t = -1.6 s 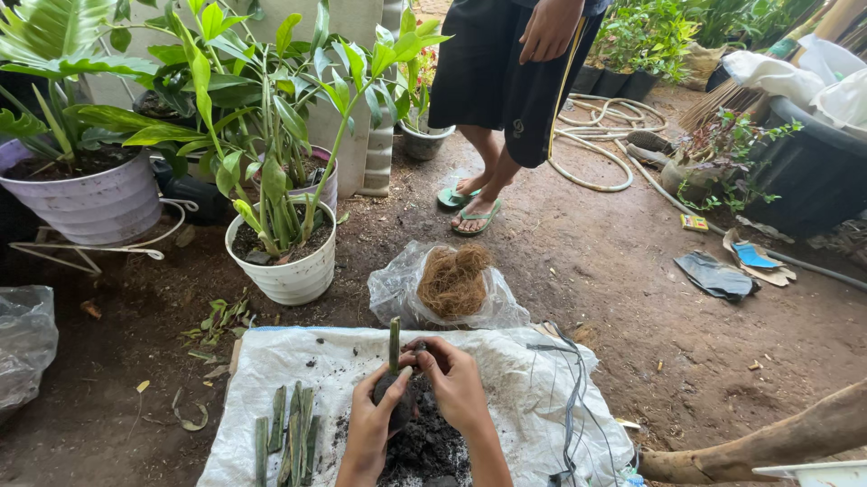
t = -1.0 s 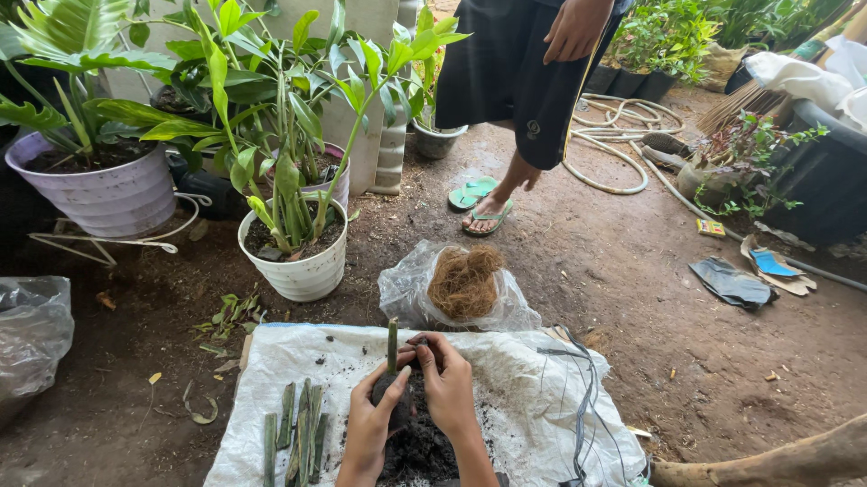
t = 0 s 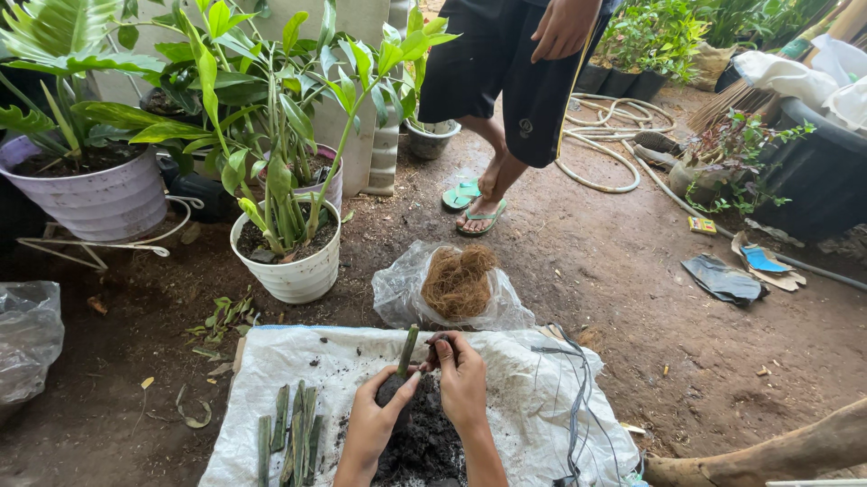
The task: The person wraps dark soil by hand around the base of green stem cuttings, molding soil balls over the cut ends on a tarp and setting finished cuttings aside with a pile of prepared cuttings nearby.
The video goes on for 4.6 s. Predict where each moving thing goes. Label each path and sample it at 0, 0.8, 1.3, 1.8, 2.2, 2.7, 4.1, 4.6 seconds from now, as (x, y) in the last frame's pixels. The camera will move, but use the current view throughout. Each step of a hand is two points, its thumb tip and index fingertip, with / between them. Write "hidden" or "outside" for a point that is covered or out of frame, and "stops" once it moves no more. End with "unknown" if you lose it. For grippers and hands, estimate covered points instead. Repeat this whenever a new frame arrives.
left hand: (416, 380)/(418, 375) (404, 373)/(407, 374) (401, 372)/(405, 372) (403, 373)/(406, 372) (403, 372)/(406, 372) (402, 374)/(406, 373) (401, 373)/(406, 372) (395, 370)/(400, 369)
right hand: (439, 340)/(430, 344) (423, 344)/(416, 354) (426, 341)/(416, 348) (426, 346)/(418, 365) (424, 345)/(410, 351) (420, 347)/(413, 353) (417, 350)/(419, 366) (414, 355)/(413, 353)

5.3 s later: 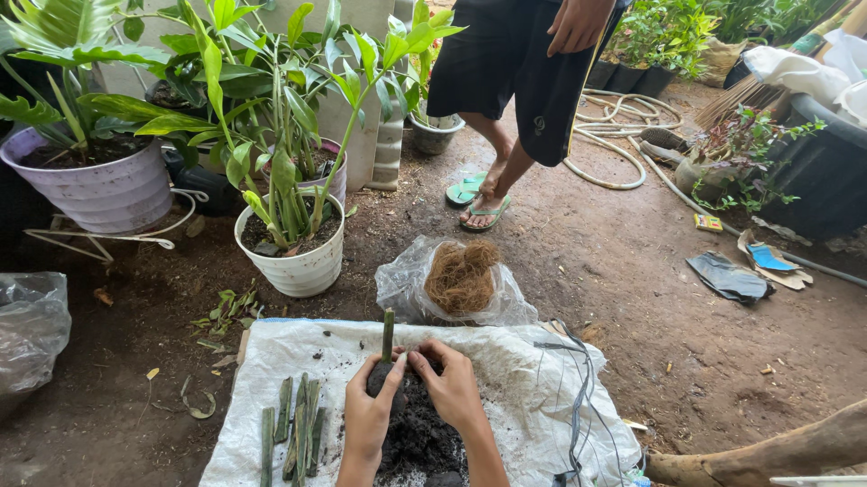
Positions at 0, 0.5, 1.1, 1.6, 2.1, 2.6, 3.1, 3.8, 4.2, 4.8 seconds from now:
green stem cutting with soil ball: (385, 367) (385, 366) (381, 366) (380, 365) (384, 366) (410, 357) (408, 349) (391, 356) (398, 354) (407, 352)
left hand: (401, 363)/(404, 358) (400, 364)/(404, 357) (394, 363)/(398, 358) (391, 361)/(395, 358) (387, 354)/(397, 354) (392, 347)/(411, 328) (400, 346)/(408, 327) (367, 353)/(394, 343) (390, 354)/(403, 339) (407, 361)/(411, 339)
right hand: (411, 353)/(412, 355) (408, 357)/(405, 357) (419, 346)/(420, 352) (423, 351)/(415, 343) (436, 342)/(423, 344) (441, 352)/(442, 326) (455, 341)/(452, 328) (401, 374)/(398, 351) (414, 353)/(420, 324) (418, 353)/(412, 331)

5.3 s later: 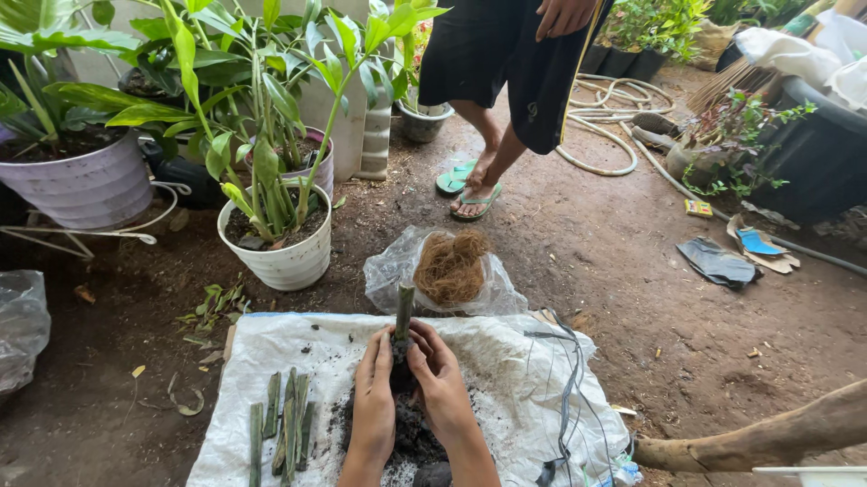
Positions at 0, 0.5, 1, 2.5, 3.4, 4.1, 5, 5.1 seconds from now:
green stem cutting with soil ball: (401, 346) (424, 347) (412, 346) (419, 345) (407, 342) (400, 345) stops
left hand: (381, 345)/(396, 330) (386, 353)/(420, 335) (394, 346)/(413, 336) (349, 361)/(411, 328) (381, 346)/(386, 333) (393, 345)/(404, 333) stops
right hand: (411, 347)/(404, 323) (413, 346)/(413, 331) (407, 347)/(397, 333) (398, 355)/(405, 328) (395, 367)/(398, 325) (394, 366)/(403, 321) (412, 350)/(402, 325) (411, 351)/(403, 324)

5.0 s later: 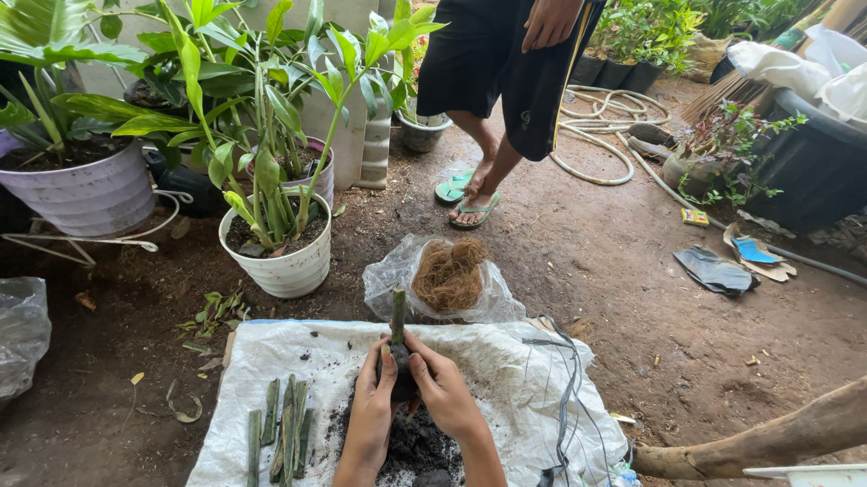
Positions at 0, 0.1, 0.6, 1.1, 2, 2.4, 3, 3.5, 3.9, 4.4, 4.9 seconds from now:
green stem cutting with soil ball: (397, 352) (397, 352) (405, 356) (418, 354) (429, 371) (412, 406) (392, 412) (427, 438) (414, 416) (424, 417) (407, 416)
left hand: (387, 354)/(402, 341) (388, 355)/(402, 343) (397, 357)/(408, 349) (396, 356)/(423, 351) (379, 366)/(411, 343) (337, 373)/(395, 340) (331, 375)/(393, 344) (357, 385)/(426, 366) (350, 379)/(404, 353) (373, 384)/(427, 365) (356, 373)/(405, 353)
right hand: (410, 357)/(400, 332) (410, 358)/(402, 331) (416, 352)/(400, 337) (412, 350)/(401, 343) (439, 346)/(426, 356) (389, 393)/(380, 410) (383, 414)/(375, 403) (404, 419)/(428, 462) (396, 378)/(402, 409) (397, 402)/(418, 437) (388, 390)/(385, 418)

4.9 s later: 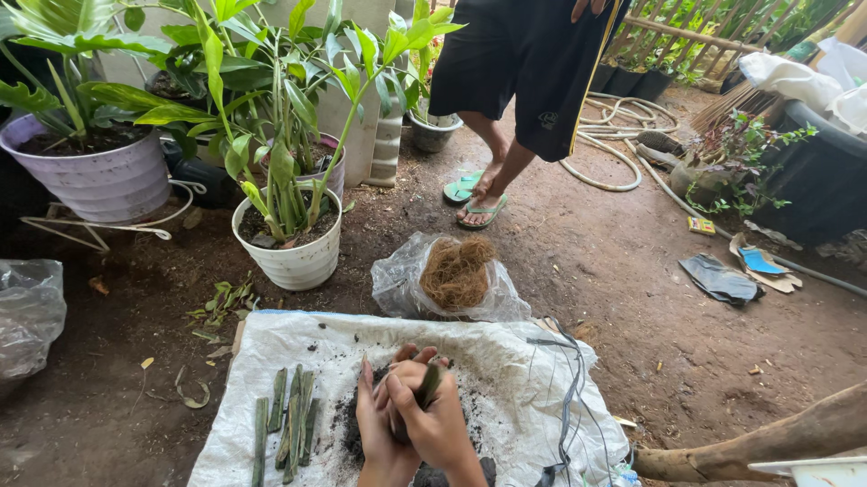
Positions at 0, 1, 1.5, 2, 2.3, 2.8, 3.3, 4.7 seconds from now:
green stem cutting with soil ball: (412, 409) (413, 418) (412, 414) (429, 379) (393, 377) (376, 369) stops
left hand: (363, 365)/(411, 347) (385, 377)/(382, 349) (379, 367)/(395, 340) (433, 372)/(430, 364) (397, 361)/(405, 365) (372, 351)/(385, 356) (365, 348)/(379, 353) (371, 350)/(385, 357)
right hand: (396, 381)/(392, 409) (410, 376)/(400, 421) (413, 370)/(404, 413) (449, 351)/(430, 338) (406, 400)/(419, 379) (400, 408)/(419, 376) (419, 385)/(427, 373) (413, 387)/(426, 395)

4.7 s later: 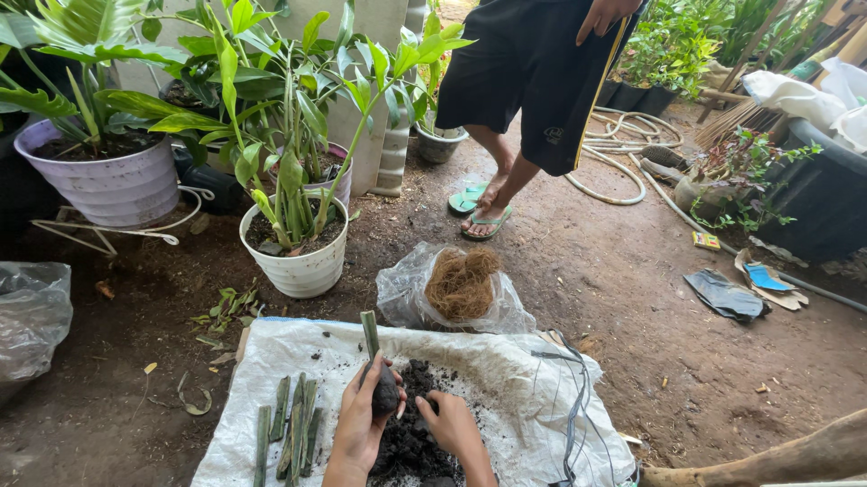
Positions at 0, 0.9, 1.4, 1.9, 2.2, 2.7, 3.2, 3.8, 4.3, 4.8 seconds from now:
green stem cutting with soil ball: (381, 380) (406, 381) (412, 391) (406, 387) (408, 387) (404, 382) (401, 382) (402, 382) (394, 380) (395, 379)
left hand: (375, 360)/(389, 367) (414, 378)/(427, 357) (419, 388)/(430, 376) (410, 380)/(425, 368) (411, 378)/(426, 369) (407, 372)/(421, 365) (402, 375)/(419, 364) (404, 373)/(420, 362) (392, 366)/(415, 358) (388, 368)/(408, 361)
right hand: (415, 399)/(429, 406) (441, 359)/(440, 346) (431, 353)/(435, 346) (427, 356)/(431, 351) (429, 354)/(434, 348) (429, 353)/(432, 349) (427, 361)/(424, 350) (434, 359)/(431, 348) (431, 368)/(439, 332) (417, 369)/(417, 352)

